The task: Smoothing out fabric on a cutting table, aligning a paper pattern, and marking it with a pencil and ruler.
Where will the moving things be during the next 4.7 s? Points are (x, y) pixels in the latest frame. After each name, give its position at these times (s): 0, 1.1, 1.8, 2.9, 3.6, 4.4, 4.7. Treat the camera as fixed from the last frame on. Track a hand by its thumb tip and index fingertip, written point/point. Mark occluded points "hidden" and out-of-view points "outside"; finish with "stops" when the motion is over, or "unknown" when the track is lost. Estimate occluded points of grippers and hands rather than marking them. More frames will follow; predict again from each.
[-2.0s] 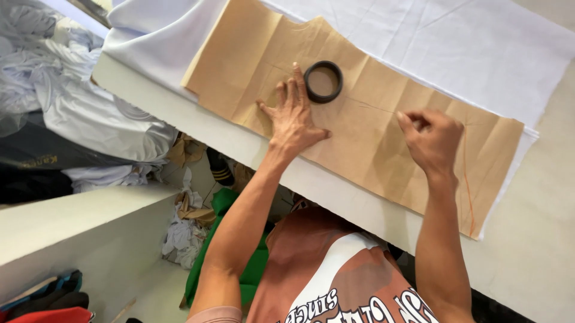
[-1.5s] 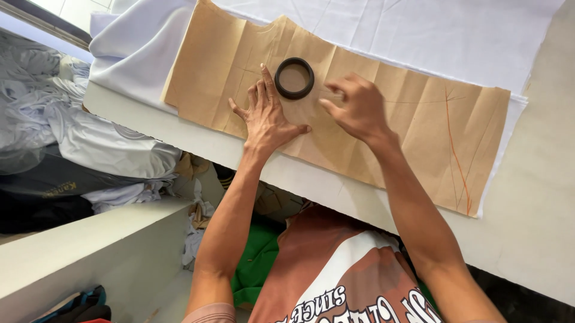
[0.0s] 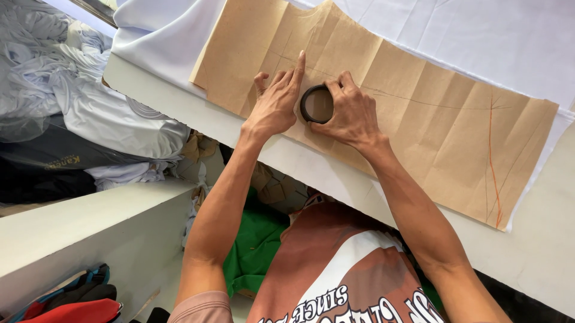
left hand: (276, 110)/(302, 57) (393, 128)/(408, 119) (505, 224)/(510, 215) (496, 216)/(509, 165) (493, 216)/(505, 164) (564, 249)/outside (574, 302)/(571, 301)
right hand: (309, 124)/(326, 87) (538, 237)/(538, 229) (515, 238)/(517, 231) (507, 238)/(509, 229) (504, 237)/(508, 231) outside outside

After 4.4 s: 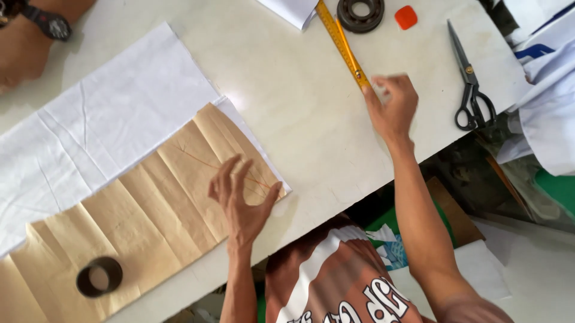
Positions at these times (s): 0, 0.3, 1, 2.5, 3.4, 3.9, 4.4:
yellow ruler: (341, 43) (358, 63) (355, 153) (272, 203) (272, 201) (268, 197) (267, 196)
yellow pencil: (349, 48) (350, 44) (349, 145) (326, 198) (310, 218) (304, 217) (318, 218)
left hand: (283, 184)/(255, 160) (324, 207)/(322, 210) (235, 212)/(234, 206) (276, 202)/(258, 180) (262, 200)/(252, 178) (273, 198)/(262, 182) (277, 200)/(263, 183)
right hand: (364, 86)/(375, 78) (354, 69)/(370, 58) (360, 164)/(374, 168) (343, 213)/(334, 196) (309, 239)/(310, 233) (305, 237)/(304, 229) (321, 241)/(316, 227)

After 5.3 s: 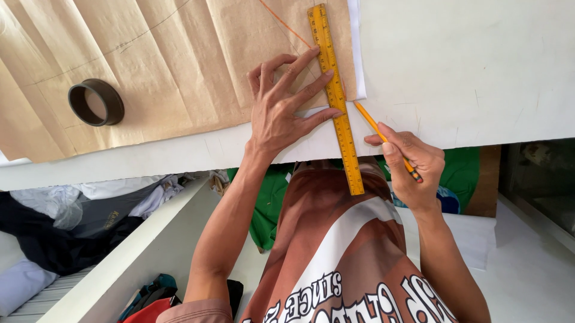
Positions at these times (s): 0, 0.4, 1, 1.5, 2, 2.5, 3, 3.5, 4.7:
yellow pencil: (388, 142) (388, 133) (389, 131) (390, 135) (398, 131) (394, 129) (391, 122) (391, 116) (394, 111)
left hand: (345, 109)/(333, 74) (344, 109)/(332, 74) (343, 107)/(331, 73) (343, 106)/(332, 75) (342, 106)/(332, 74) (341, 103)/(331, 74) (339, 101)/(328, 74) (341, 100)/(319, 67) (344, 97)/(316, 71)
right hand: (387, 143)/(380, 126) (384, 132)/(374, 117) (387, 127)/(375, 116) (390, 132)/(377, 122) (399, 129)/(387, 121) (393, 126)/(380, 116) (387, 119)/(374, 109) (387, 112)/(373, 103) (387, 110)/(374, 100)

